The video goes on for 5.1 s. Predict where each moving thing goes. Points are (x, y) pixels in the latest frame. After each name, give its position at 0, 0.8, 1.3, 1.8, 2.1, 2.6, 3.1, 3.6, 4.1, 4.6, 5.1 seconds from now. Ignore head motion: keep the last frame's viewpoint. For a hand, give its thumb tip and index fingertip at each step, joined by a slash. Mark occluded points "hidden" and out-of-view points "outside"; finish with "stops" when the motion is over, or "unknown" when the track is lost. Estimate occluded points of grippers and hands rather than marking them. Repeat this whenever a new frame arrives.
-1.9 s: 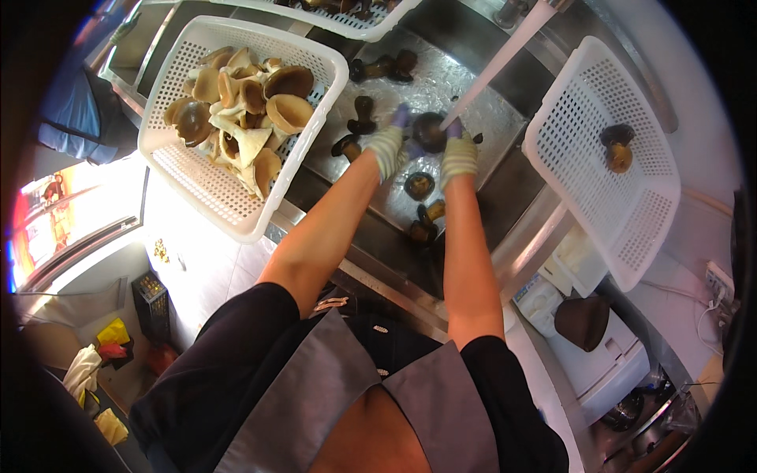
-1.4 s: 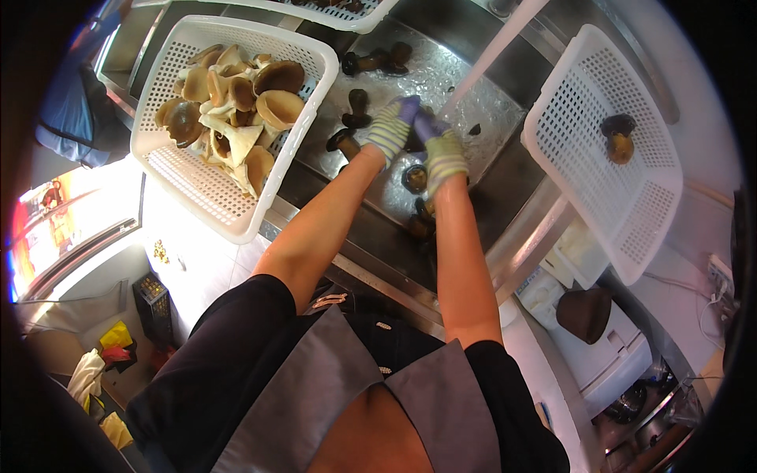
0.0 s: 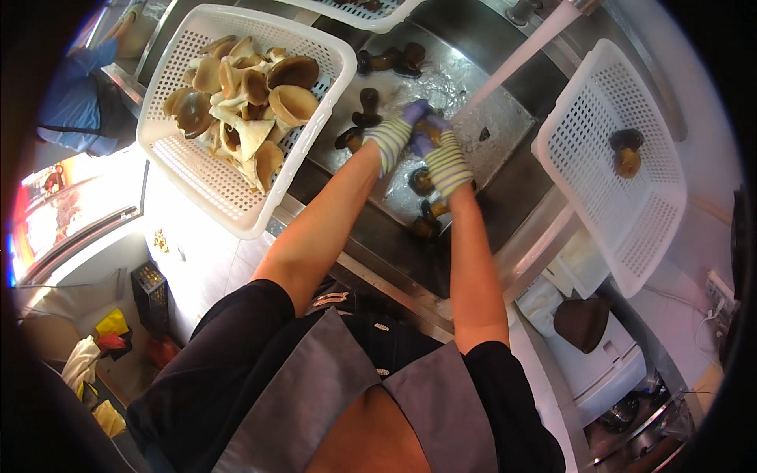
dark-capped bolete mushroom: (426, 129) (413, 114) (427, 124) (438, 114) (419, 122) (425, 125) (464, 85) (477, 84) (606, 183) (606, 190) (606, 190)
dark bolete mushroom with thick brown stem: (422, 181) (422, 181) (422, 181) (422, 181) (422, 181) (422, 181) (422, 181) (422, 181) (432, 190) (426, 174) (430, 121)
left hand: (423, 102)/(434, 115) (435, 136)/(439, 120) (434, 147)/(425, 117) (424, 131)/(425, 139) (425, 153)/(426, 129) (439, 147)/(442, 127) (460, 116)/(457, 92) (454, 92)/(453, 86) (428, 198)/(434, 179) (430, 171)/(434, 168) (421, 106)/(432, 116)
right hand: (424, 124)/(428, 117) (425, 113)/(424, 101) (428, 110)/(426, 108) (436, 111)/(433, 100) (405, 137)/(412, 108) (429, 111)/(433, 98) (498, 76)/(477, 74) (512, 111)/(503, 89) (604, 187)/(612, 178) (490, 188)/(490, 173) (411, 123)/(429, 107)

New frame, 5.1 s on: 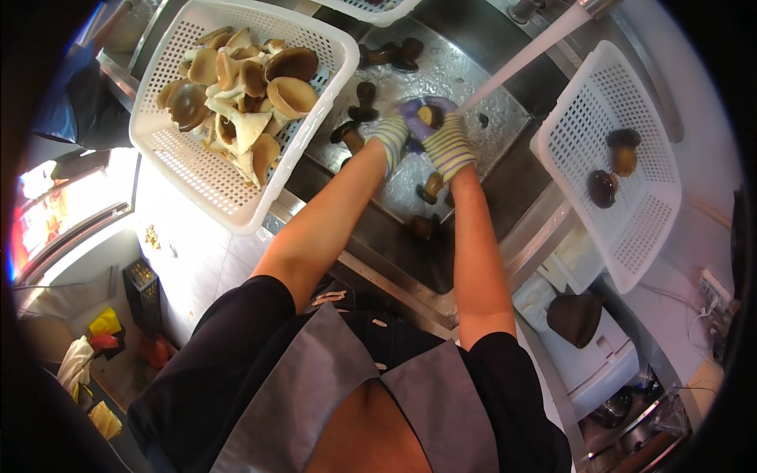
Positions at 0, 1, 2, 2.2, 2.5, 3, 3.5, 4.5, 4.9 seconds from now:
left hand: (419, 101)/(429, 111) (419, 111)/(420, 110) (435, 105)/(431, 90) (443, 119)/(441, 92) (426, 98)/(423, 99) (422, 124)/(422, 119) (420, 104)/(423, 107) (431, 126)/(430, 124) (415, 134)/(416, 119)
right hand: (409, 118)/(427, 102) (431, 124)/(432, 111) (441, 95)/(438, 94) (449, 94)/(450, 93) (449, 94)/(449, 96) (430, 117)/(430, 110) (433, 97)/(433, 94) (456, 102)/(440, 98) (450, 99)/(430, 94)

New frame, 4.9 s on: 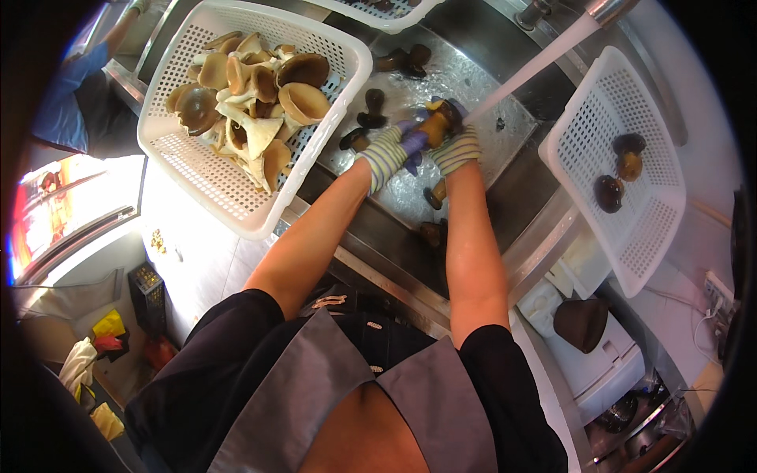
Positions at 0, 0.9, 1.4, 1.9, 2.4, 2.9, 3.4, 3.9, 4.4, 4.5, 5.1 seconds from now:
dark bolete mushroom with thick brown stem: (440, 122) (458, 118) (442, 117) (452, 110) (451, 117) (446, 123) (446, 127) (448, 124) (455, 135) (445, 144) (622, 200)
left hand: (425, 141)/(425, 126) (442, 127)/(447, 120) (450, 139)/(439, 116) (443, 128)/(440, 135) (434, 130)/(435, 146) (430, 134)/(435, 153) (432, 144)/(428, 132) (430, 118)/(437, 122) (446, 117)/(460, 123) (440, 123)/(451, 131) (392, 140)/(378, 131)
right hand: (458, 105)/(439, 101) (478, 103)/(461, 97) (457, 93)/(446, 94) (467, 96)/(447, 96) (451, 99)/(443, 98) (448, 102)/(441, 101) (449, 103)/(444, 104) (455, 101)/(457, 99) (447, 112)/(452, 109) (453, 127)/(458, 114) (626, 193)/(637, 184)

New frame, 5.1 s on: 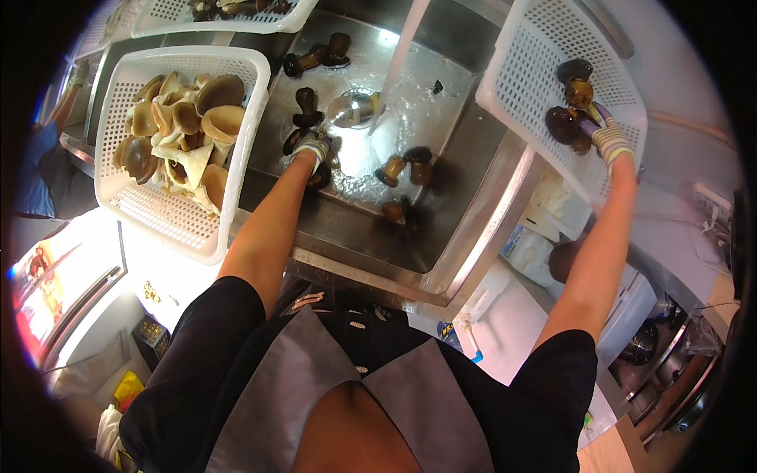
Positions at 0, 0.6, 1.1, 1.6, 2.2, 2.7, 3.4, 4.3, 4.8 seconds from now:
dark bolete mushroom with yellow stem: (390, 170) (390, 170) (390, 170) (390, 170) (390, 170) (389, 173) (348, 120) (366, 121) (365, 102)
left hand: (335, 133)/(320, 128) (331, 133)/(324, 132) (340, 137)/(336, 137) (356, 121)/(356, 126) (361, 104)/(387, 110) (358, 149)/(359, 138) (368, 135)/(363, 122) (380, 120)/(389, 101) (378, 113)/(385, 97)
right hand: (585, 121)/(595, 111) (518, 123)/(529, 103) (383, 109)/(388, 104) (370, 116)/(380, 120) (370, 117)/(381, 112) (399, 166)/(401, 159) (366, 124)/(363, 120) (373, 98)/(377, 96) (365, 89)/(372, 80)

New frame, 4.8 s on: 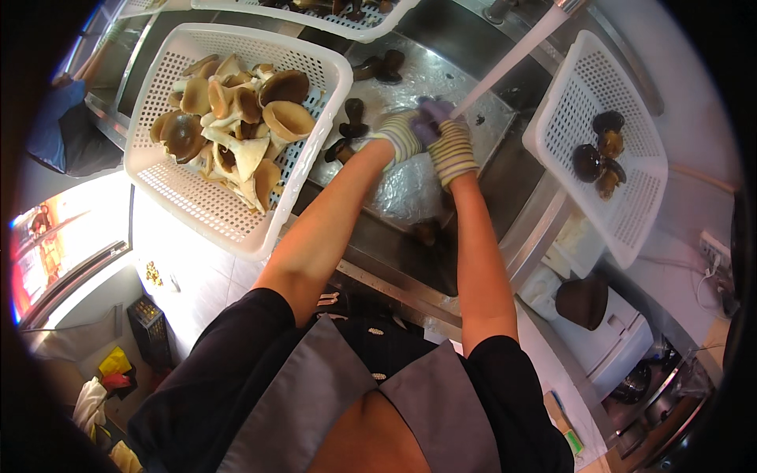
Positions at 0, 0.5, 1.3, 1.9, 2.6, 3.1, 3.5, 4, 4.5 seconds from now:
dark bolete mushroom with yellow stem: (423, 125) (418, 125) (411, 124) (411, 125) (418, 129) (404, 132) (407, 138) (401, 120) (408, 131)
left hand: (426, 136)/(434, 121) (425, 146)/(427, 126) (419, 141)/(419, 118) (419, 143)/(423, 120) (415, 142)/(419, 114) (403, 106)/(411, 111) (401, 115)/(410, 128) (409, 108)/(409, 110) (410, 122)/(415, 132)
right hand: (423, 113)/(429, 105) (419, 116)/(415, 111) (420, 126)/(421, 112) (417, 119)/(419, 114) (422, 111)/(416, 112) (413, 113)/(409, 109) (417, 127)/(423, 121) (417, 126)/(424, 122) (416, 121)/(416, 115)

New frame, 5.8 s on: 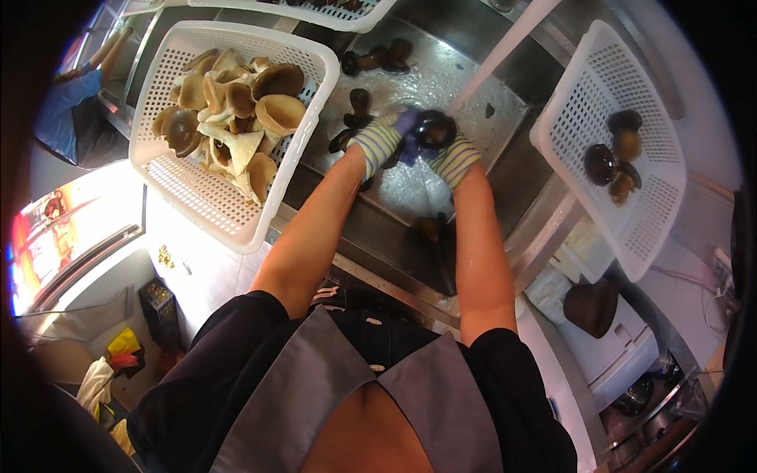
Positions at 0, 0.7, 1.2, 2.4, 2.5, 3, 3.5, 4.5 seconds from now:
dark bolete mushroom with yellow stem: (434, 130) (406, 140) (625, 158) (645, 160) stops
small dark bolete mushroom: (461, 187) (461, 187) (461, 187) (461, 187) (461, 187) (462, 192) (408, 135) (421, 128)
left hand: (418, 114)/(422, 132) (386, 62)/(436, 78) (436, 57)/(478, 82) (549, 104)/(528, 82) (549, 99)/(530, 86) (422, 93)/(436, 106) (423, 155)/(420, 139) (417, 134)/(421, 111)
right hand: (433, 116)/(423, 110) (419, 123)/(418, 116) (640, 142)/(631, 139) (651, 243)/(640, 238) (655, 249)/(648, 246) (454, 166)/(457, 157) (404, 132)/(411, 118) (415, 111)/(417, 105)

